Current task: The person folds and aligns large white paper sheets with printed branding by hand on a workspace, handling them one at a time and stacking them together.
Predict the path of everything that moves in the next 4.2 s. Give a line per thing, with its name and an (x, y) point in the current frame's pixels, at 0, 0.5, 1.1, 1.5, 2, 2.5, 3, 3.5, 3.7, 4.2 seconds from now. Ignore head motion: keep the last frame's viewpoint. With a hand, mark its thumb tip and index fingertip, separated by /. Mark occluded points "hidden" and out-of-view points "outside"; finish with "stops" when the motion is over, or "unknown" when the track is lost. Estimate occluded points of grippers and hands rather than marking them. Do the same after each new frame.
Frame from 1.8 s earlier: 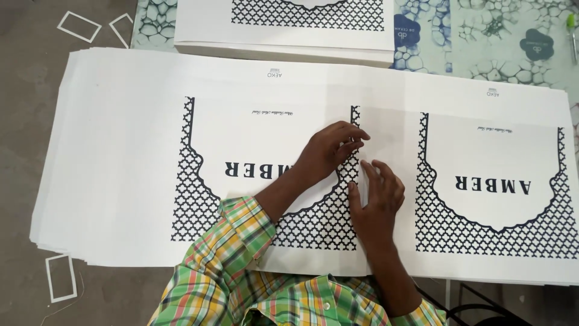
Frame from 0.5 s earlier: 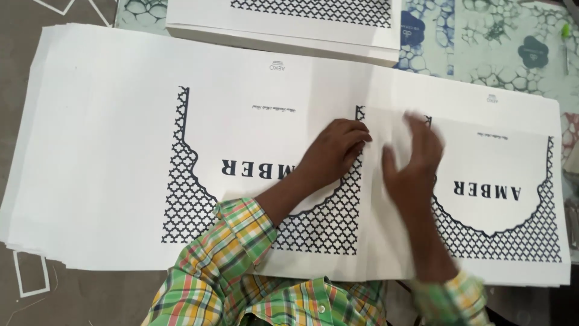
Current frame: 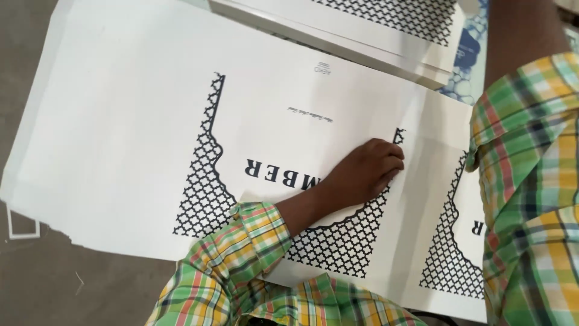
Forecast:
white AMBER printed paper sheet: hidden (574, 123) (536, 218) (489, 228) (486, 233) (484, 232) (487, 232) (481, 230) stops
left hand: (397, 174)/(398, 169) (392, 168)/(398, 163) (394, 177)/(405, 152) (393, 156)/(399, 141) (402, 160)/(418, 135) (401, 159)/(411, 135) stops

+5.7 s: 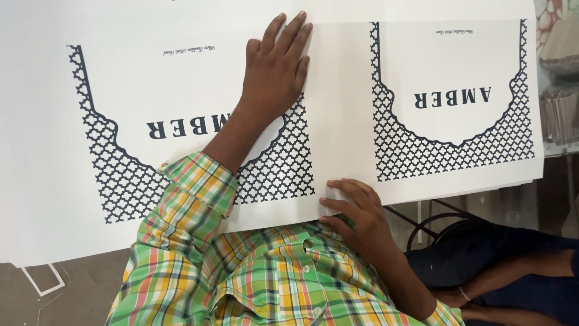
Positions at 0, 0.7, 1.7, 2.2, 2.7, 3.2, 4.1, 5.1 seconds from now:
white AMBER printed paper sheet: (423, 98) (425, 107) (432, 107) stops
left hand: (304, 60)/(306, 25) (319, 168)/(310, 114) unknown
right hand: (323, 222)/(325, 202) (341, 199)/(329, 193) (337, 192)/(336, 177) (340, 189)/(339, 175) (344, 184)/(338, 172) (319, 170)/(332, 138) (316, 172)/(317, 137) (302, 71)/(294, 54)

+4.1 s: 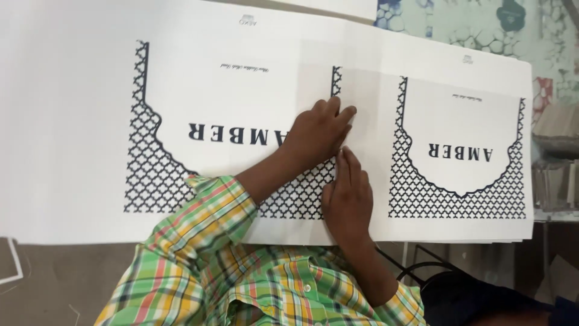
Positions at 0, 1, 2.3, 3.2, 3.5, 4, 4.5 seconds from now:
left hand: (345, 133)/(348, 116) (334, 101)/(333, 81) (326, 107)/(333, 109) (321, 104)/(335, 92) (318, 109)/(333, 98) (321, 107)/(337, 84) (324, 105)/(337, 87)
right hand: (337, 182)/(343, 151) (336, 94)/(332, 79) (324, 99)/(327, 84) (320, 101)/(319, 91) (324, 101)/(315, 88) (334, 99)/(332, 78) (323, 100)/(329, 80)

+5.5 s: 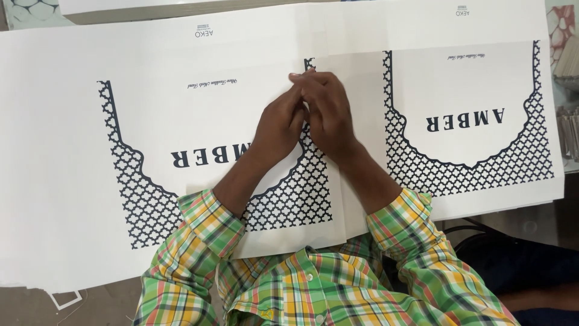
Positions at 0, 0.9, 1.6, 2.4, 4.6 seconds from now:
left hand: (299, 110)/(310, 80) (309, 107)/(306, 69) (301, 103)/(300, 80) (299, 99)/(299, 87) (290, 96)/(293, 80)
right hand: (307, 94)/(292, 78) (315, 80)/(326, 44) (309, 85)/(311, 57) (307, 87)/(302, 67) outside

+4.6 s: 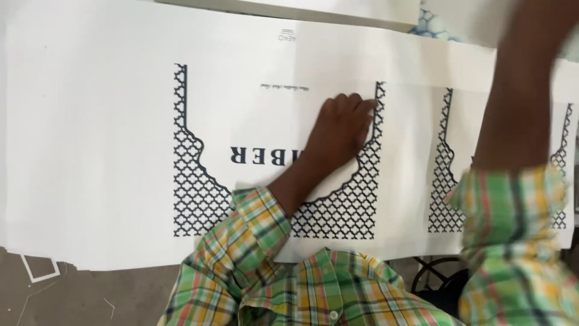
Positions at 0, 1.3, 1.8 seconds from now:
white AMBER printed paper sheet: (484, 20) (488, 177) (483, 175)
left hand: (367, 120)/(374, 106) (377, 113)/(384, 83) (380, 115)/(384, 89)
right hand: outside (417, 251)/(416, 242) (416, 253)/(415, 245)

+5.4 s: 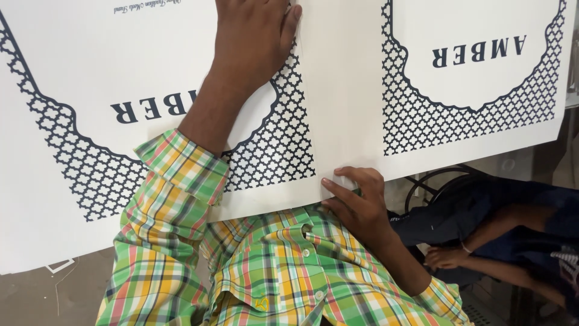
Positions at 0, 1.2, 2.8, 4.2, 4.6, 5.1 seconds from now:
white AMBER printed paper sheet: (439, 59) (456, 58) (468, 57) stops
white AMBER printed paper sheet: hidden outside outside hidden (120, 89) (133, 100)
left hand: (297, 11)/(286, 7) (299, 18)/outside outside unknown
right hand: (323, 203)/(325, 183) (323, 204)/(325, 184) (319, 205)/(321, 183) (323, 200)/(323, 176) (368, 126)/(358, 94) (319, 137)/(332, 94)

